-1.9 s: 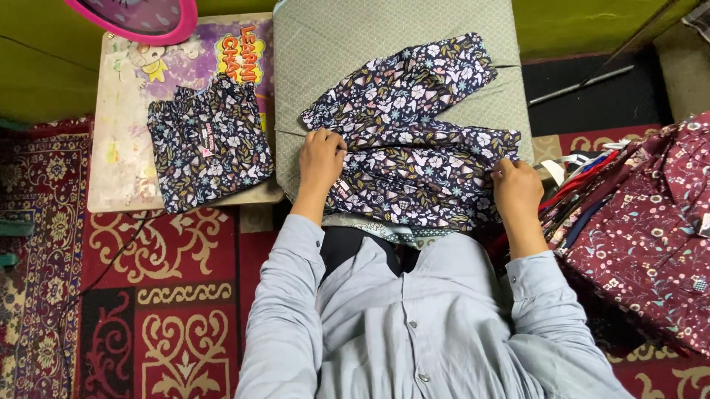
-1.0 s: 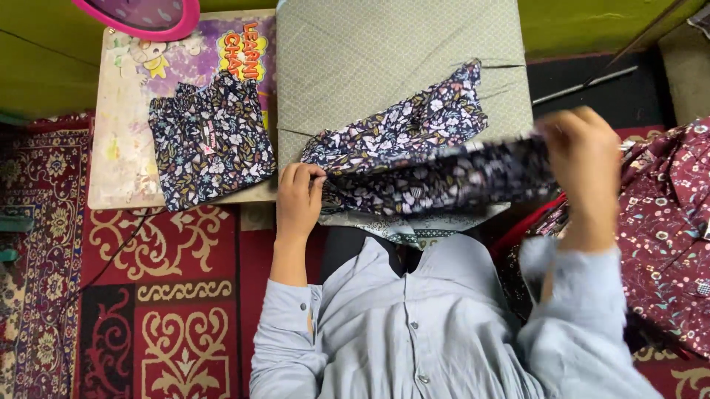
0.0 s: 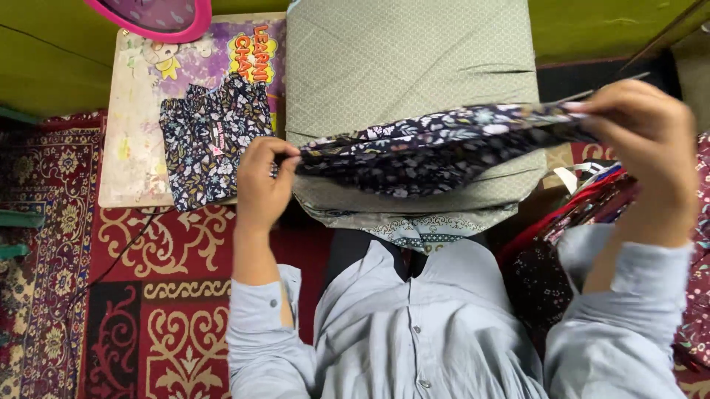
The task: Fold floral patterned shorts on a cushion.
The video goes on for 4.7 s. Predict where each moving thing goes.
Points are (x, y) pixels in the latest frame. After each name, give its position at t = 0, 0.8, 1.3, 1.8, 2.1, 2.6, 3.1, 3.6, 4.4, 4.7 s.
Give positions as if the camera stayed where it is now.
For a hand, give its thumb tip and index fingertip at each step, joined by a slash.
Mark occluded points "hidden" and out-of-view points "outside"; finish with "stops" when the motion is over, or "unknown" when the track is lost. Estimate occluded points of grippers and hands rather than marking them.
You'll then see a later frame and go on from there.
navy floral patterned shorts: (422, 150) (424, 119) (425, 151) (424, 151) (427, 147) (430, 146) (430, 144) (428, 145) (423, 144) (421, 144)
left hand: (296, 159)/(291, 151) (335, 160)/(334, 159) (345, 215)/(344, 208) (375, 139)/(380, 129) (378, 125)/(392, 104) (375, 116)/(379, 112) (357, 113)/(357, 91) (356, 112)/(353, 102) (395, 165)/(379, 132) (395, 162)/(379, 131)
right hand: (585, 120)/(583, 103) (523, 150)/(525, 149) (524, 185)/(523, 181) (511, 165)/(516, 158) (515, 157)/(522, 150) (531, 131)/(535, 112) (515, 107)/(529, 83) (510, 99)/(515, 86) (401, 184)/(410, 138) (457, 139)/(489, 110)

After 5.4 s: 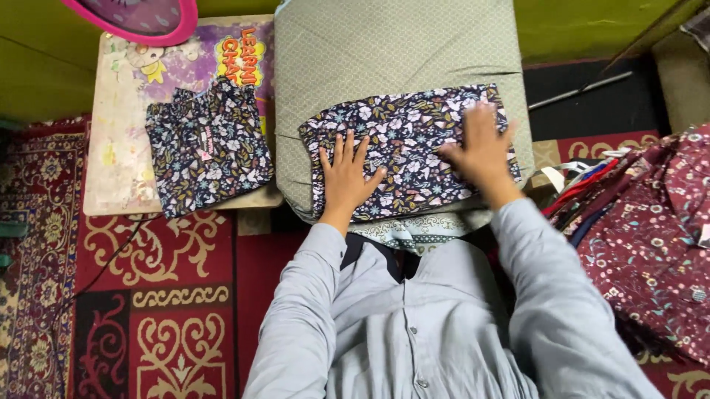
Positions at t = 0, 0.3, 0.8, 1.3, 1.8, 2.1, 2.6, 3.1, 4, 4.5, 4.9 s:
left hand: (384, 171)/(367, 138) (362, 222)/(352, 178) (333, 223)/(336, 212) (336, 225)/(334, 219) (354, 171)/(330, 147) (364, 185)/(341, 160) (364, 184)/(340, 158) (337, 174)/(325, 149) (360, 187)/(335, 155) (360, 183)/(337, 156) (329, 123)/(325, 103)
right hand: (435, 146)/(465, 109) (455, 196)/(481, 159) (444, 213)/(450, 174) (488, 198)/(484, 187) (376, 203)/(367, 191) (437, 172)/(457, 136) (428, 137)/(446, 101) (354, 216)/(350, 174) (504, 140)/(506, 116) (462, 120)/(457, 105) (475, 100)/(470, 90)

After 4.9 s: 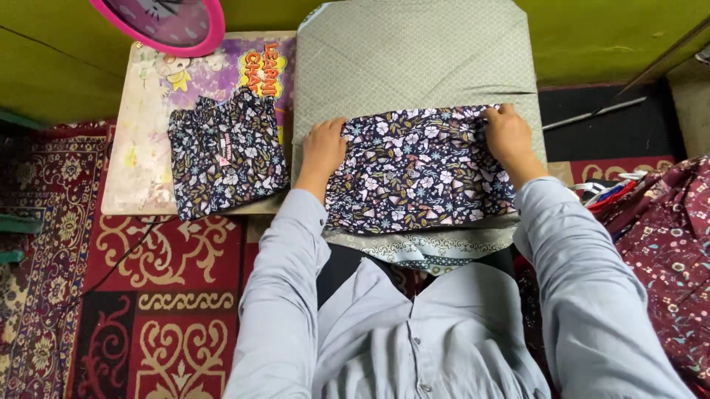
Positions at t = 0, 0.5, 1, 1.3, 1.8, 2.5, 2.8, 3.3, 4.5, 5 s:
navy floral patterned shorts: (416, 168) (420, 168) (423, 173) (422, 176) (423, 178) (444, 184) (411, 189) (420, 186) stops
left hand: (346, 142)/(344, 123) (360, 143)/(355, 128) (390, 176)/(373, 147) (375, 244)/(366, 208) (344, 234)/(349, 227) (312, 164)/(296, 149) (345, 146)/(322, 127) (381, 198)/(363, 167) (358, 195)/(336, 163) (352, 195)/(326, 163)
right hand: (489, 127)/(484, 118) (471, 128)/(485, 104) (453, 172)/(477, 143) (443, 230)/(458, 184) (442, 240)/(456, 190) (587, 144)/(602, 136) (462, 142)/(487, 117) (453, 192)/(477, 161) (518, 214)/(534, 207) (423, 202)/(419, 191)

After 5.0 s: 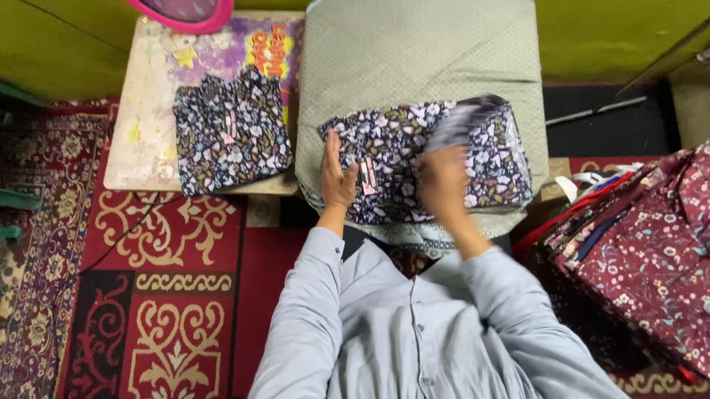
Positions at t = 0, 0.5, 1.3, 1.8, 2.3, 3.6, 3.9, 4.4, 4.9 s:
navy floral patterned shorts: (426, 161) (424, 162) (424, 160) (426, 158) (426, 161) (421, 162) (439, 56) (425, 158) (426, 157)
left hand: (357, 164)/(332, 133) (374, 174)/(360, 144) (371, 173)/(357, 144) (357, 162)/(333, 134) (365, 167)/(330, 135) (337, 126)/(342, 116) (298, 74)/(320, 57) (353, 209)/(351, 186) (391, 177)/(366, 139)
right hand: (426, 177)/(422, 164) (454, 173)/(478, 143) (416, 162)/(439, 127) (363, 210)/(369, 163) (451, 152)/(449, 149) (493, 108)/(482, 103) (582, 53)/(583, 41) (483, 186)/(494, 165) (440, 173)/(459, 138)

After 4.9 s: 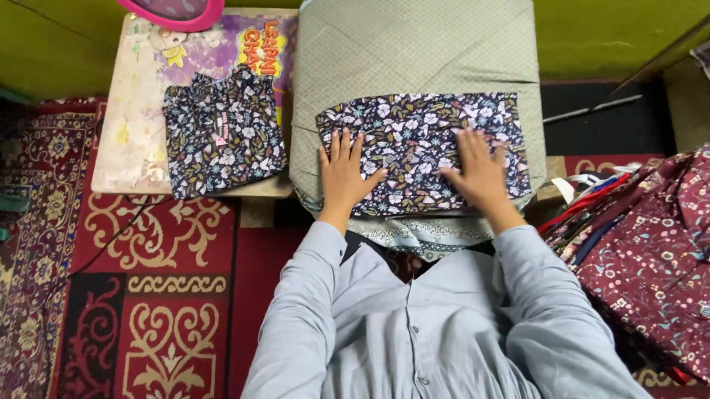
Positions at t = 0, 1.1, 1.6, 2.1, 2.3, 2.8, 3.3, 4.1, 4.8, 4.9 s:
left hand: (386, 174)/(360, 136) (358, 159)/(332, 127) (353, 170)/(320, 133) (372, 169)/(346, 139) (373, 168)/(346, 137) (373, 167)/(346, 137) (369, 163)/(342, 134) (360, 164)/(330, 135) (389, 174)/(361, 137) (390, 175)/(361, 135)
right hand: (435, 170)/(455, 134) (471, 209)/(478, 193) (423, 152)/(420, 157) (413, 175)/(434, 133) (451, 146)/(481, 118) (447, 120)/(466, 92) (443, 183)/(475, 152) (468, 139)/(451, 148) (408, 180)/(432, 144) (441, 163)/(468, 133)

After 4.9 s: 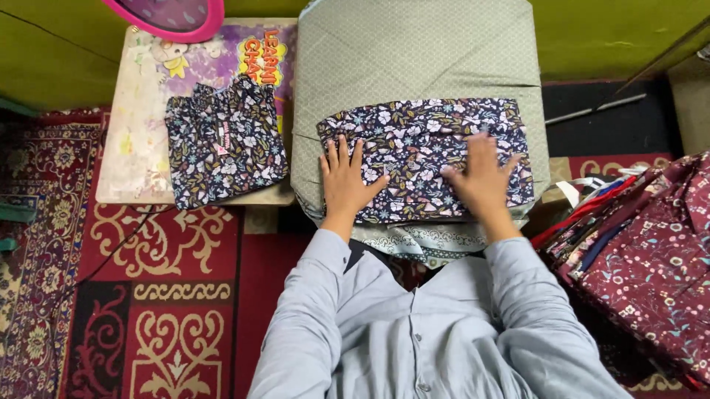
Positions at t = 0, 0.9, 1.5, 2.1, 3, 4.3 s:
left hand: (388, 180)/(359, 141) (351, 114)/(349, 103) (405, 162)/(384, 127) (378, 188)/(348, 153) (370, 185)/(347, 156) (382, 201)/(344, 157)
right hand: (439, 167)/(466, 137) (498, 96)/(497, 87) (470, 158)/(496, 130) (521, 196)/(536, 195) (419, 188)/(422, 183) (451, 160)/(484, 131)

